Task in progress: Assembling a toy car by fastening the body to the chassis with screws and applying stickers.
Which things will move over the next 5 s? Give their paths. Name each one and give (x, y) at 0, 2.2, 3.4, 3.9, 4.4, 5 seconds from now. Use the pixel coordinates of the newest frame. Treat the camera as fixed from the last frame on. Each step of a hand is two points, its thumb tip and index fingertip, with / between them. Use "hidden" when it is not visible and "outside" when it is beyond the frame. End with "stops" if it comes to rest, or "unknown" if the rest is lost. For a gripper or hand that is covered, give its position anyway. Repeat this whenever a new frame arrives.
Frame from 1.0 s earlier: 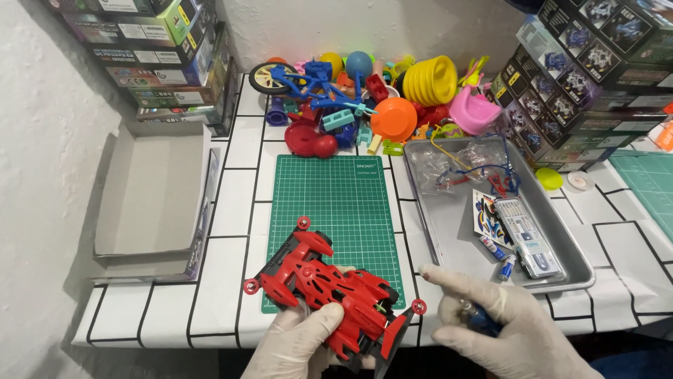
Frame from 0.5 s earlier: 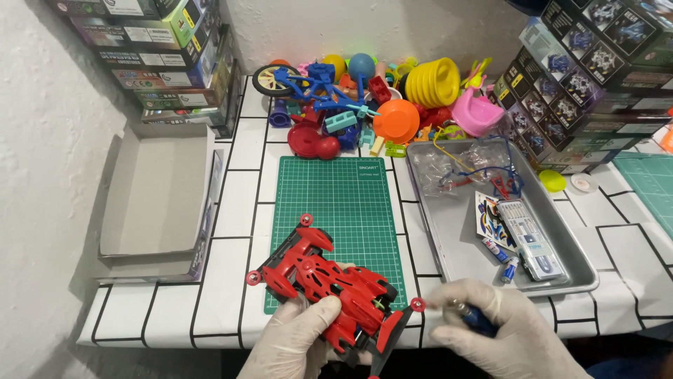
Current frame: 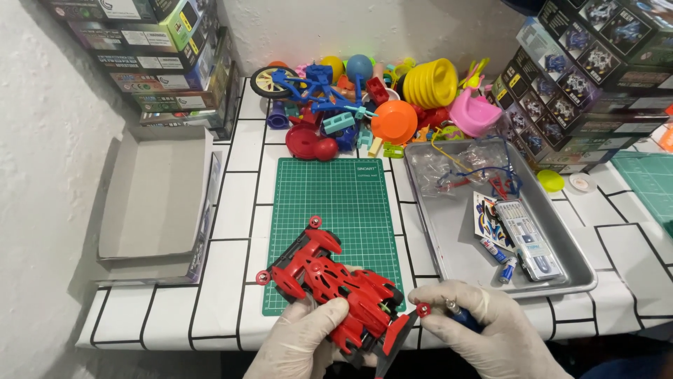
red toy car: (342, 294) (380, 315) (303, 239) (309, 264) (329, 253) (336, 245)
blue-handled screwdriver: (460, 313) (410, 255) (470, 243) (478, 259) stops
colorful sticker sheet: (490, 221) (490, 221) (490, 221) (490, 221) (490, 221) (491, 207)
left hand: (347, 298)/(357, 280) (388, 352)/(408, 335) (298, 229)/(308, 237) (302, 260)/(296, 253) (323, 249)/(336, 244) (331, 240)/(342, 236)
right hand: (427, 320)/(413, 298) (401, 263)/(355, 246) (467, 250)/(471, 242) (569, 231)/(547, 227) (506, 240)/(516, 226) (494, 231)/(494, 235)

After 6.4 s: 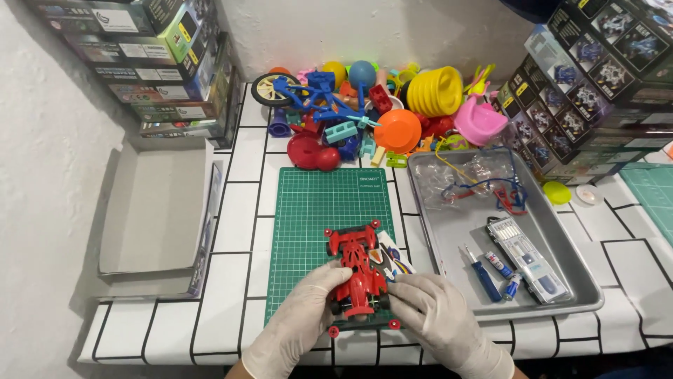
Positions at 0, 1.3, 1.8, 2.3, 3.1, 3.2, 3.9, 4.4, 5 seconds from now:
red toy car: (359, 276) (300, 261) (190, 212) (165, 185) (163, 192) (160, 193) (155, 225) stops
colorful sticker sheet: (392, 259) (344, 266) (344, 266) (344, 266) (344, 266) (344, 266) (344, 266) (363, 271) (353, 258)
left hand: (352, 269)/(369, 263) (288, 258)/(305, 248) (187, 204)/(193, 204) (158, 197)/(163, 186) (147, 204)/(155, 194) (143, 205)/(151, 194) (248, 246)/(260, 235) (353, 278)/(337, 253) (335, 256)/(323, 231)
right hand: (392, 309)/(388, 298) (317, 269)/(313, 253) (184, 224)/(208, 206) (159, 197)/(169, 183) (175, 198)/(185, 196) (170, 196)/(178, 196) (351, 248)/(365, 230) (361, 273)/(380, 249) (373, 247)/(382, 221)

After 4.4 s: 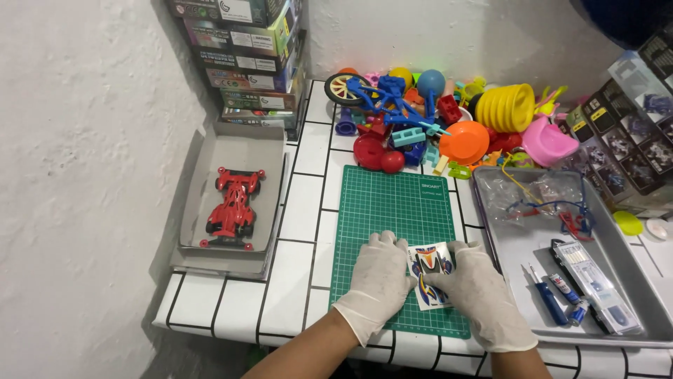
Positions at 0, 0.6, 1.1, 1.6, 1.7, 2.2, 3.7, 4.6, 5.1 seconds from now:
red toy car: (233, 207) (233, 207) (233, 207) (232, 190) (232, 189) (236, 189) (239, 210) stops
colorful sticker sheet: (431, 276) (434, 261) (297, 204) (257, 186) (255, 188) (253, 194) (264, 218) stops
left hand: (416, 281)/(400, 255) (415, 257)/(396, 232) (289, 209)/(291, 203) (247, 207)/(221, 190) (249, 206)/(222, 191) (250, 205)/(217, 183) (189, 211)/(184, 211) (177, 214)/(185, 219) (179, 214)/(186, 215)
right hand: (424, 277)/(444, 256) (450, 252)/(457, 229) (300, 199)/(304, 200) (275, 180)/(282, 156) (271, 184)/(278, 154) (265, 181)/(276, 154) (261, 215)/(276, 231) (257, 218)/(265, 230) (258, 220)/(269, 234)

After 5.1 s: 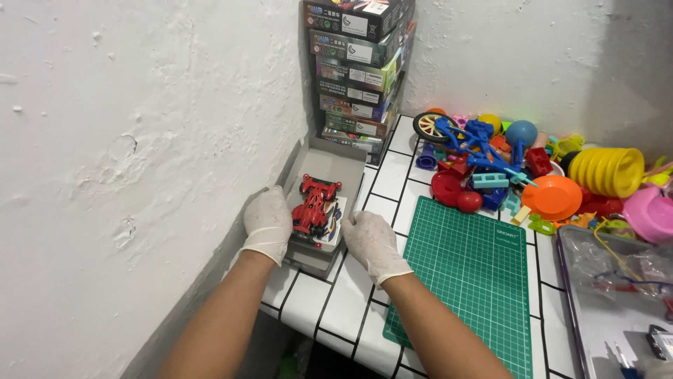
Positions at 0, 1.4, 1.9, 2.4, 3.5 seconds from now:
open gray cardboard box: (317, 204) (339, 206) (340, 213) (341, 216) (344, 185)
left hand: (277, 206)/(281, 209) (302, 223)/(307, 218) (302, 218)/(302, 216) (308, 248)/(284, 224) (285, 230)/(279, 222)
right hand: (342, 225)/(347, 240) (378, 229)/(376, 231) (373, 236)/(375, 241) (445, 264)/(433, 249) (396, 215)/(391, 210)

